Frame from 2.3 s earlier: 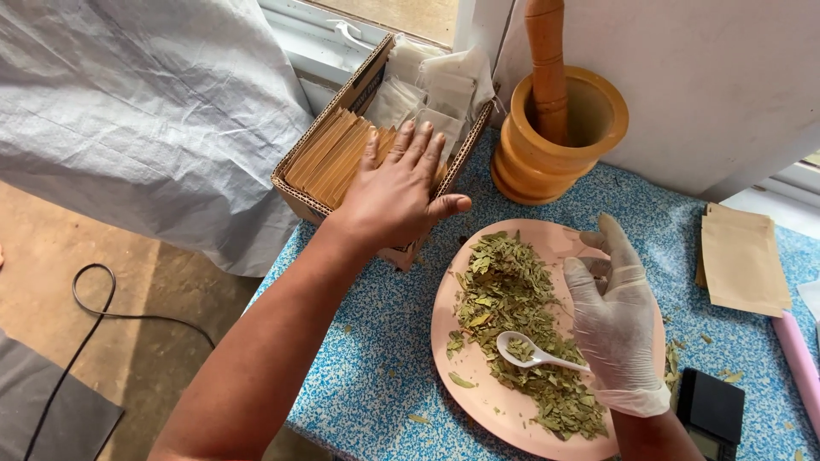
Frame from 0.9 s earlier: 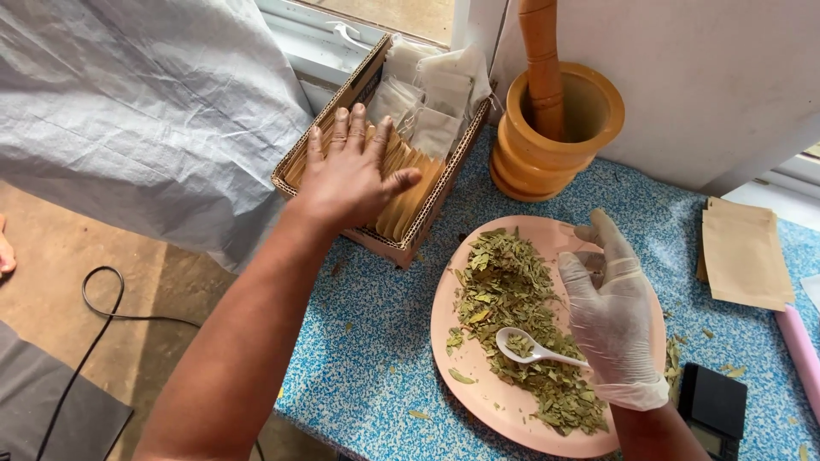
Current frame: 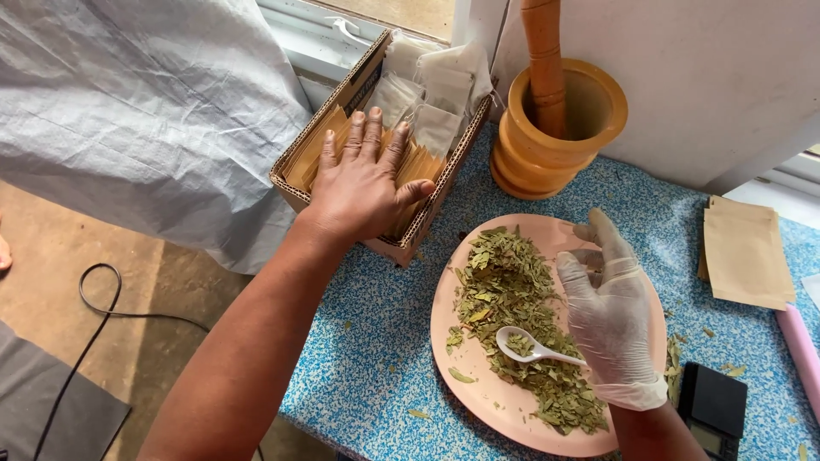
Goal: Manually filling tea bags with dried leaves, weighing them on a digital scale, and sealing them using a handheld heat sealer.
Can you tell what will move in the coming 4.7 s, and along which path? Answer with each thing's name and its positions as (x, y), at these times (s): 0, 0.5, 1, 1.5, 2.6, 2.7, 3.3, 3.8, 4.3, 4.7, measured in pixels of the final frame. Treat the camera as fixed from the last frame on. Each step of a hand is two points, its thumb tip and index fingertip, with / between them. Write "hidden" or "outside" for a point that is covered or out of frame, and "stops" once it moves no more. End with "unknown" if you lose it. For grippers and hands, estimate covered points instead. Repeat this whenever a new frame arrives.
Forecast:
white drawstring tea bag: hidden hidden hidden hidden (515, 164) (537, 232) (585, 336) (555, 310) (543, 303) (545, 307)
left hand: (434, 179)/(403, 119) (421, 127)/(408, 81) (397, 86)/(407, 89) (393, 97)/(399, 91) (528, 135)/(539, 119) (556, 201)/(565, 184) (586, 356)/(593, 293) (555, 317)/(558, 311) (545, 301)/(546, 292) (542, 305)/(549, 298)
right hand: (567, 257)/(596, 212) (550, 260)/(567, 220) (549, 261)/(568, 218) (552, 258)/(568, 216) (570, 283)/(599, 224) (575, 296)/(588, 239) (582, 371)/(602, 325) (655, 407)/(676, 374) (700, 444)/(729, 415) outside/(773, 449)

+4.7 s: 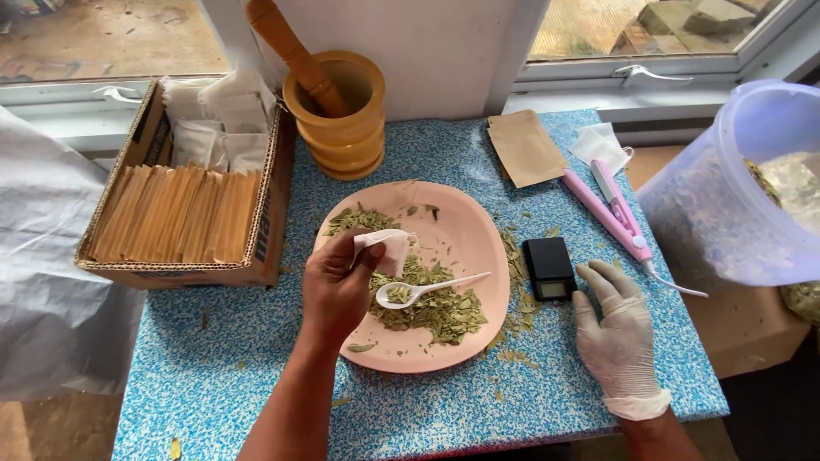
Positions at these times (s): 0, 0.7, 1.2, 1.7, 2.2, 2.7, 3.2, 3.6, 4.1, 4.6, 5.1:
white drawstring tea bag: (384, 250) (390, 251) (401, 250) (427, 280) (444, 272) (461, 278) (455, 272) (561, 238) (560, 245) stops
left hand: (381, 249)/(385, 242) (388, 251)/(388, 254) (404, 258)/(403, 253) (424, 272)/(425, 268) (439, 286)/(425, 256) (441, 289)/(447, 274) (441, 278)/(429, 252) (437, 266)/(426, 244) (428, 264)/(422, 242) stops
right hand: (578, 295)/(580, 267) (577, 295)/(573, 277) (582, 295)/(585, 270) (474, 291)/(473, 262) (445, 293)/(453, 253) (450, 280)/(477, 225) (463, 290)/(468, 245) (560, 246)/(572, 216) (564, 251)/(578, 224) (586, 241)/(592, 226) (595, 239)/(595, 226)

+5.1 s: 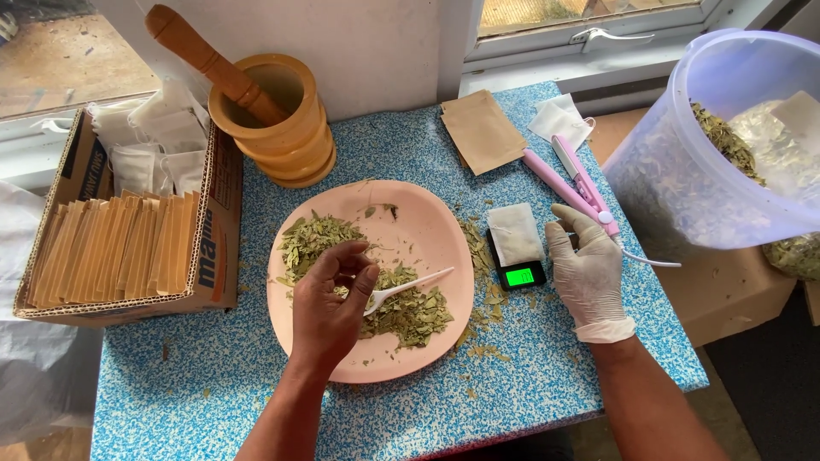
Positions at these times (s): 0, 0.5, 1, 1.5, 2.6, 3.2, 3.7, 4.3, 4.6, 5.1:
white drawstring tea bag: (515, 233) (515, 233) (513, 233) (513, 236) (294, 243) (319, 246) (342, 250) (331, 243) (326, 238) (339, 244)
white plastic spoon: (398, 288) (398, 288) (398, 288) (398, 288) (372, 299) (374, 254) (355, 238) (361, 234) (354, 227) (353, 239)
left hand: (371, 269)/(363, 246) (372, 270)/(364, 248) (372, 270)/(366, 247) (368, 269)/(361, 247) (281, 242)/(283, 243) (304, 250)/(304, 256) (328, 259)/(321, 264) (330, 271)/(310, 225) (318, 263)/(302, 223) (318, 259)/(316, 220)
right hand: (552, 223)/(553, 208) (552, 223)/(555, 209) (537, 227)/(543, 210) (534, 235)/(537, 206) (390, 297)/(389, 289) (412, 258)/(413, 264) (384, 233)/(384, 217) (384, 233)/(388, 212) (383, 223)/(382, 210) (369, 236)/(367, 220)

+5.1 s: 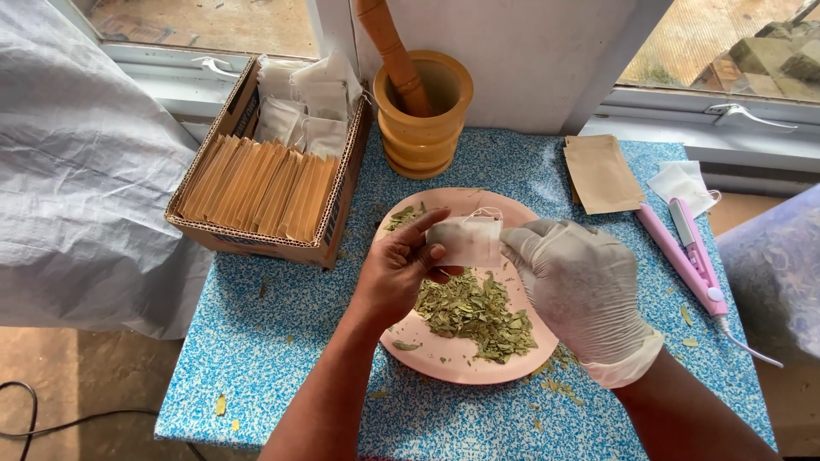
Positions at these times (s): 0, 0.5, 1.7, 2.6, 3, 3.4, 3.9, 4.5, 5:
white drawstring tea bag: (464, 242) (464, 242) (460, 241) (462, 242) (464, 243) (457, 239) (450, 235) (445, 230) (427, 219)
white plastic spoon: (501, 242) hidden hidden hidden hidden hidden (492, 244) (507, 239) (500, 268)
left hand: (442, 250)/(447, 214) (431, 241)/(444, 212) (425, 234)/(436, 206) (432, 237)/(443, 208) (430, 236)/(445, 206) (422, 231)/(436, 203) (417, 231)/(428, 204) (413, 227)/(421, 198) (404, 227)/(401, 195)
right hand: (507, 244)/(507, 228) (507, 251)/(494, 245) (508, 249)/(493, 239) (504, 253)/(493, 242) (501, 255)/(492, 245) (500, 253)/(493, 241) (503, 254)/(501, 242) (523, 251)/(521, 239) (527, 279)/(515, 263)

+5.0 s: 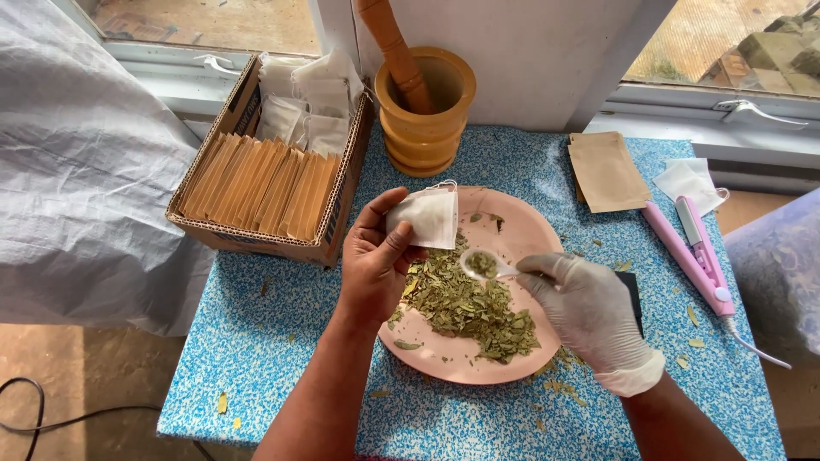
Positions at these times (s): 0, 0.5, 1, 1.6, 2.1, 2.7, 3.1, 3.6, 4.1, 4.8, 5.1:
white drawstring tea bag: (427, 218) (422, 216) (451, 232) (456, 251) (463, 258) (469, 255) (469, 266) (475, 260) (471, 256) (473, 247) (471, 246)
white plastic spoon: (500, 268) (467, 292) stops
left hand: (403, 225)/(400, 193) (418, 229)/(393, 189) (445, 245)/(430, 215) (446, 241)/(449, 238) (449, 239)/(460, 240) (448, 244)/(439, 214) (454, 253)/(455, 235) (443, 235)/(450, 230) (440, 235)/(449, 230) (455, 253)/(464, 240) (445, 239)/(436, 211)
right hand: (528, 278)/(516, 261) (465, 272)/(467, 248) (468, 241)/(477, 211) (469, 255)/(481, 220) (473, 246)/(480, 219) (488, 246)/(491, 223) (485, 246)/(487, 228) (495, 240)/(501, 220) (489, 238)/(496, 217) (489, 232)/(495, 215) (492, 232)/(502, 212)

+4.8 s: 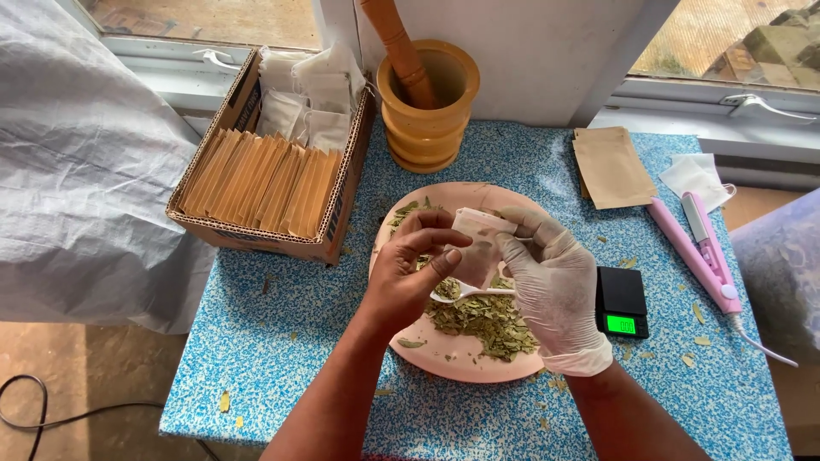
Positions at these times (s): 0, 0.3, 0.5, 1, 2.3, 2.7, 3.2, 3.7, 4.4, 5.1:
white drawstring tea bag: (477, 246) (474, 245) (474, 244) (474, 245) (464, 247) (503, 247) (635, 268) (635, 274) stops
left hand: (458, 251)/(467, 239) (448, 238)/(439, 209) (448, 242)/(441, 221) (457, 248)/(458, 227) (462, 242)/(450, 219) (479, 266)/(466, 222) (461, 248)/(458, 221) stops
right hand: (493, 231)/(498, 213) (495, 230)/(506, 210) (495, 231)/(504, 209) (488, 234)/(496, 213) (479, 263)/(494, 224) (517, 265)/(539, 220) (653, 281)/(670, 246) (651, 288)/(675, 255) (672, 281)/(683, 259) (676, 281)/(685, 260)

